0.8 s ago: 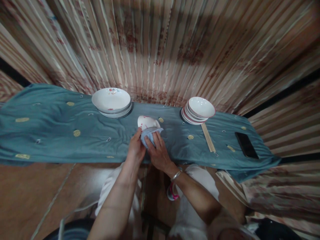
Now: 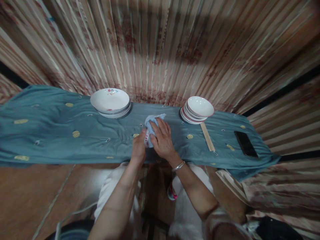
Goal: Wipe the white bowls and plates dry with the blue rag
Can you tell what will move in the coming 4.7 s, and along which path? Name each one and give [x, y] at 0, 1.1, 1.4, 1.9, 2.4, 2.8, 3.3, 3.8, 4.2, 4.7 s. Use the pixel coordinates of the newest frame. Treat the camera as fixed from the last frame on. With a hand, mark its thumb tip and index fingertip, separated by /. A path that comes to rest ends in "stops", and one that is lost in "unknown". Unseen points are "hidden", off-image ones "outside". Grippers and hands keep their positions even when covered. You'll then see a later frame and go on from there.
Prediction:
white bowl with red pattern: hidden [149, 130] [145, 130] [143, 129] [142, 128] [146, 128] [151, 132] [147, 132] [143, 131] [143, 131]
blue rag: [153, 125] [165, 132] [159, 139] [154, 139] [154, 135] [154, 131] [162, 132] [159, 136] [154, 139] [154, 141]
right hand: [152, 135]/[149, 123] [164, 127]/[158, 122] [161, 134]/[157, 129] [154, 143]/[158, 131] [152, 146]/[151, 133] [153, 141]/[152, 128] [164, 131]/[161, 125] [162, 134]/[157, 135] [157, 140]/[155, 134] [158, 141]/[154, 134]

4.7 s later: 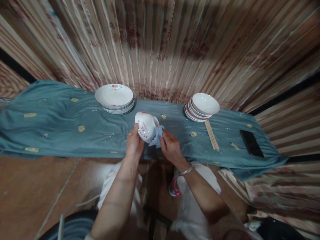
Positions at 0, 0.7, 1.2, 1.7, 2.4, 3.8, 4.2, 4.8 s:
white bowl with red pattern: [146, 127] [150, 129] [151, 128] [152, 128] [158, 132] [151, 133] [145, 129] [142, 124]
blue rag: [157, 137] [161, 134] [160, 133] [160, 135] [161, 131] [163, 127] [156, 139] [147, 135]
left hand: [139, 120]/[143, 124] [144, 123]/[148, 125] [147, 123]/[149, 126] [148, 123]/[150, 126] [157, 131]/[159, 134] [141, 126]/[143, 127] [134, 125]/[138, 121] [136, 122]/[141, 123]
right hand: [161, 137]/[158, 131] [162, 133]/[161, 128] [162, 136]/[160, 127] [162, 135]/[160, 131] [165, 125]/[161, 115] [160, 121]/[156, 124] [160, 129]/[157, 123] [146, 140]/[157, 124]

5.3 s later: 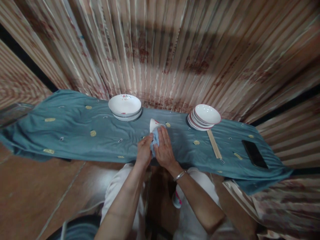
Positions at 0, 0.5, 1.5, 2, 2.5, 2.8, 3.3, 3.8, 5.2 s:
white bowl with red pattern: [154, 129] [157, 144] [158, 142] [150, 137] [147, 133] [146, 132] [153, 137] [154, 136] [153, 133]
blue rag: [155, 138] [160, 138] [166, 129] [165, 141] [154, 148] [157, 148] [163, 133] [164, 137] [160, 149]
left hand: [154, 134]/[155, 137] [157, 134]/[156, 145] [151, 132]/[151, 136] [140, 129]/[144, 129] [140, 128]/[144, 128] [140, 128]/[143, 129] [148, 131]/[150, 132] [150, 131]/[152, 133] [152, 133]/[153, 136]
right hand: [155, 144]/[159, 129] [158, 138]/[161, 126] [164, 127]/[160, 126] [165, 138]/[159, 134] [155, 145]/[153, 142] [161, 144]/[159, 145] [162, 141]/[160, 131] [164, 141]/[163, 131] [162, 143]/[160, 146]

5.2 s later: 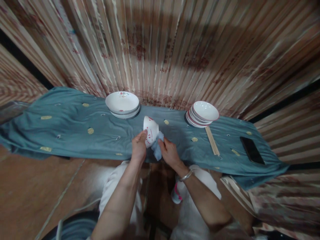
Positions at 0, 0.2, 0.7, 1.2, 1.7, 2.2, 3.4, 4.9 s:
white bowl with red pattern: [150, 130] [151, 131] [158, 139] [162, 140] [153, 132] [149, 129] [160, 138] [152, 133]
blue rag: [158, 146] [157, 136] [162, 134] [172, 131] [162, 145] [157, 149] [170, 133] hidden
left hand: [149, 130]/[151, 133] [151, 131]/[152, 133] [160, 136]/[160, 143] [157, 135]/[157, 138] [149, 130]/[150, 130] [149, 129]/[150, 130] [156, 135]/[157, 138] [150, 130]/[151, 131]
right hand: [159, 140]/[157, 143] [157, 142]/[155, 135] [163, 134]/[160, 124] [171, 126]/[166, 129] [163, 135]/[160, 140] [157, 144]/[155, 146] [169, 128]/[165, 130] unknown

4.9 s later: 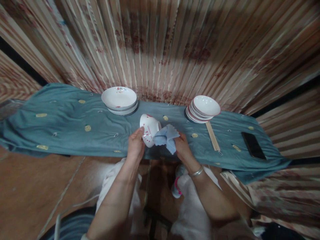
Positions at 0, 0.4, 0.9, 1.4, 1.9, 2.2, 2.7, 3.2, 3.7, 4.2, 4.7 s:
white bowl with red pattern: [149, 129] [151, 131] [149, 130] [154, 133] [153, 133] [151, 132] [152, 131] [161, 140] [163, 136] [157, 130] [154, 126]
blue rag: hidden [161, 133] [160, 141] [161, 133] [161, 135] [160, 136] [156, 135] [163, 130] [172, 129] [168, 137] [156, 150]
left hand: [147, 126]/[148, 128] [149, 127]/[150, 130] [146, 125]/[147, 129] [152, 128]/[152, 131] [152, 130]/[152, 133] [151, 129]/[151, 132] [152, 129]/[153, 132] [161, 137]/[163, 139] [159, 134]/[160, 137] [154, 130]/[154, 133] [152, 129]/[154, 130]

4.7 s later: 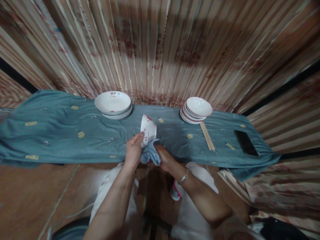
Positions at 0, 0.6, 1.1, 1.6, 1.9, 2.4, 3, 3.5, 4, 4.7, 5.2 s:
white bowl with red pattern: [148, 129] [153, 128] [152, 135] [155, 139] [148, 135] [141, 131] [144, 128] [153, 139] [151, 138] [144, 132] [143, 130]
blue rag: [151, 153] [154, 145] [162, 131] [161, 127] [166, 134] [149, 144] [144, 139] [156, 128] [163, 129] [154, 149] [154, 150]
left hand: [146, 132]/[148, 134] [146, 132]/[149, 143] [151, 135]/[153, 139] [151, 136]/[152, 139] [140, 129]/[141, 131] [132, 127]/[135, 127] [145, 133]/[145, 135] [153, 138]/[152, 143] [145, 133]/[145, 136] [138, 128]/[139, 130] [139, 128]/[140, 130]
right hand: [148, 146]/[150, 153] [156, 136]/[154, 145] [163, 129]/[159, 125] [161, 124]/[156, 125] [164, 129]/[158, 132] [151, 152]/[153, 136] [147, 145]/[142, 131] [156, 131]/[151, 121] [161, 124]/[158, 130] [151, 140]/[151, 144] [153, 142]/[149, 146]

